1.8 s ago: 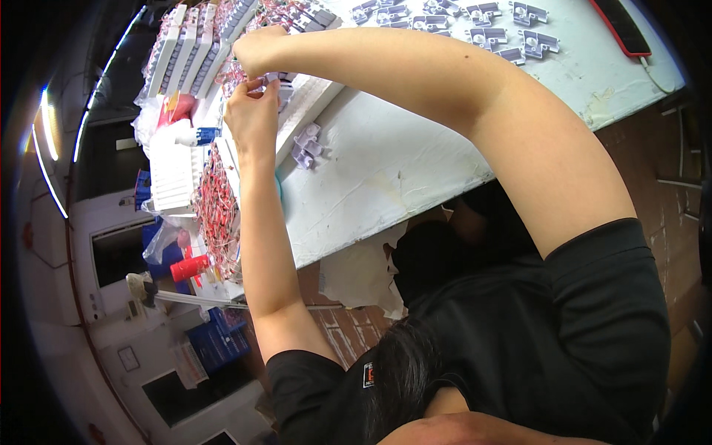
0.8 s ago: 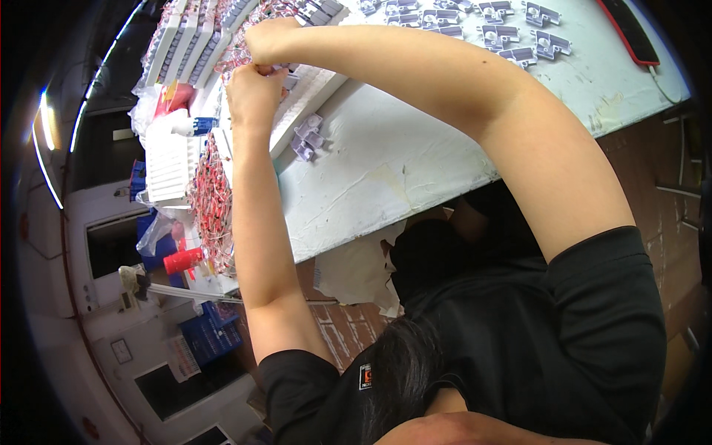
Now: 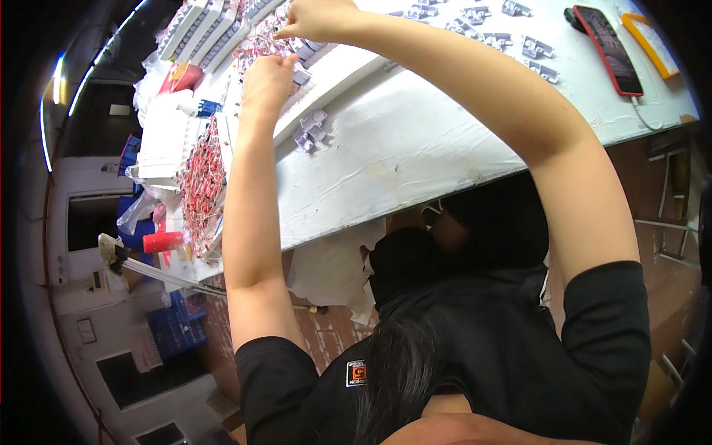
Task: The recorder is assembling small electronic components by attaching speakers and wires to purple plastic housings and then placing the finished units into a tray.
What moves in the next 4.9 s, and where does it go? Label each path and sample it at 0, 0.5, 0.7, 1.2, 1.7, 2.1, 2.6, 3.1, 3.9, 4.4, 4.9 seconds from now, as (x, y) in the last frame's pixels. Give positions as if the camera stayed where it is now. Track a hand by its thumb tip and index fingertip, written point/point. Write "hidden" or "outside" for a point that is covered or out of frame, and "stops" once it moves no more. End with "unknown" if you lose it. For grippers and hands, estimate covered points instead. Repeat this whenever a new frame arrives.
empty purple plastic housing: hidden (462, 82) (462, 82) (462, 82) (398, 148) stops
thin blue brush: hidden (224, 210) (224, 210) (224, 210) (224, 210) (224, 210) (224, 210) (226, 208) (244, 203) stops
left hand: (292, 61)/(280, 66) (264, 181)/(248, 168) (259, 185)/(247, 177) (269, 179)/(259, 169) (276, 178)/(267, 168) (211, 245)/(208, 233) (209, 257)/(212, 257) (227, 231)/(215, 226) (204, 242)/(202, 235) (188, 255)/(201, 233) (207, 234)/(213, 224)
right hand: (276, 36)/(293, 25) (527, 121)/(522, 114) (509, 127)/(506, 118) (476, 86)/(473, 59) (408, 163)/(397, 132) (416, 154)/(409, 129) (427, 141)/(423, 134) (433, 137)/(432, 133) stops

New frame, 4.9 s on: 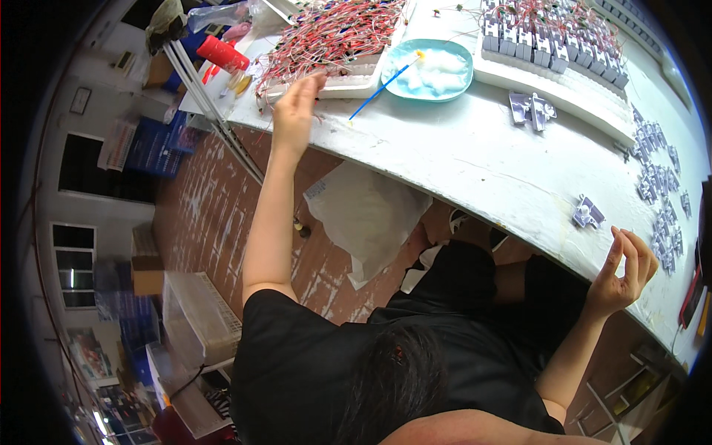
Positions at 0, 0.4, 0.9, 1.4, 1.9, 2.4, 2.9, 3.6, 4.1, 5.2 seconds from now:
wire harness with speaker and blue-capped motor: hidden hidden hidden hidden hidden hidden hidden (280, 94) (271, 96) (266, 110)
left hand: (311, 79)/(323, 76) (286, 81)/(287, 67) (288, 81)/(288, 70) (288, 78)/(278, 77) (279, 65)/(271, 67) (280, 70)/(272, 72) (277, 68)/(273, 71) (275, 81)/(270, 86) (269, 88)/(264, 85) (275, 113)/(264, 111)

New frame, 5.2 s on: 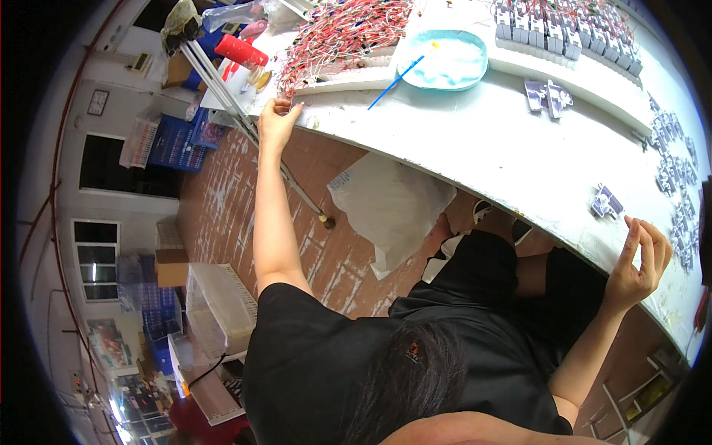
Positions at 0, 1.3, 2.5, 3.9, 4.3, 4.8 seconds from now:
wire harness with speaker and blue-capped motor: (288, 102) (292, 86) (282, 74) (287, 82) (284, 87) (300, 92)
left hand: (297, 106)/(287, 103) (292, 90)/(296, 78) (250, 78)/(251, 70) (277, 87)/(284, 91) (268, 97)/(275, 96) (298, 102)/(301, 105)
right hand: (634, 224)/(631, 220) (636, 224)/(633, 220) (299, 64)/(299, 57) (298, 67)/(297, 62) (297, 49)/(304, 44) (303, 68)/(294, 67)

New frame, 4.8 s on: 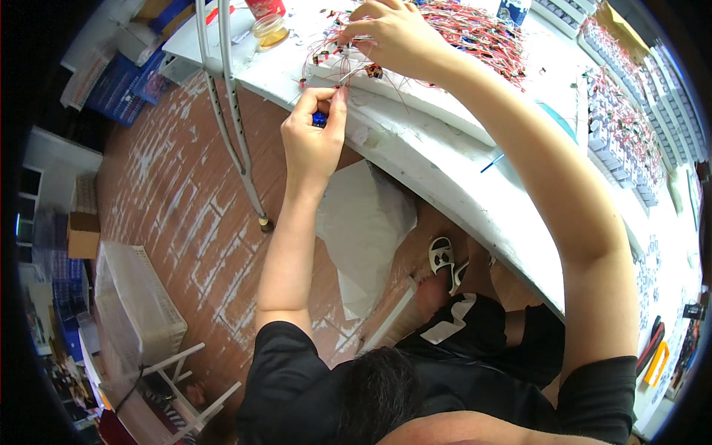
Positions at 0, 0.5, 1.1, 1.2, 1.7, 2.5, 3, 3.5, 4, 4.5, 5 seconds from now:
wire harness with speaker and blue-capped motor: (346, 78) (320, 52) (318, 48) (317, 50) (316, 49) (400, 71) (599, 304) (626, 340) (609, 336) stops
left hand: (342, 93)/(339, 98) (290, 59)/(301, 65) (267, 46)/(282, 55) (264, 51)/(278, 57) (275, 54)/(284, 60) (318, 122)/(309, 92) (568, 287)/(585, 263) (627, 329)/(631, 313) (598, 336)/(609, 334) stops
right hand: (363, 47)/(348, 40) (343, 45)/(344, 41) (360, 30)/(355, 21) (361, 24)/(358, 19) (352, 42)/(355, 35) (472, 54)/(467, 36) (644, 292)/(645, 275) (641, 351)/(643, 340) (641, 356)/(646, 352) (649, 370)/(654, 371) (635, 377)/(637, 373)

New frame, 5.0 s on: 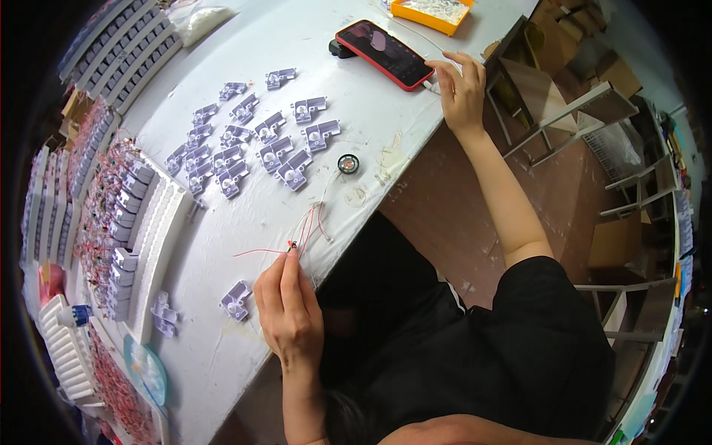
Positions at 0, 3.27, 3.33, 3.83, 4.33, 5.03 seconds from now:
right hand: (435, 71)/(430, 64) (405, 32)/(395, 31) stops

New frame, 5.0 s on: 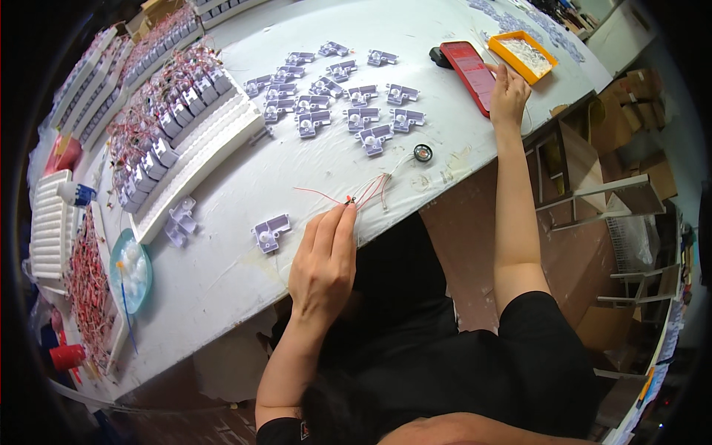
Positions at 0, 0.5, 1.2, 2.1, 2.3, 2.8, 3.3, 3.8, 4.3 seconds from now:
wire harness with speaker and blue-capped motor: (356, 198) (357, 197) (356, 201) (352, 202) (349, 208) stops
left hand: (341, 227)/(351, 205) (344, 227)/(352, 204) (344, 230)/(348, 206) (323, 248)/(314, 230) (317, 249)/(308, 232) (311, 252)/(312, 233) (312, 251)/(314, 235) (321, 253)/(318, 238) (321, 253)/(320, 239)
right hand: (497, 66)/(487, 65) (496, 65)/(489, 65) (509, 68)/(503, 63) (352, 239)/(348, 232) (342, 240)/(343, 230) (342, 243)/(344, 233) (345, 242)/(343, 229) (354, 237)/(349, 233) (358, 232)/(359, 213)

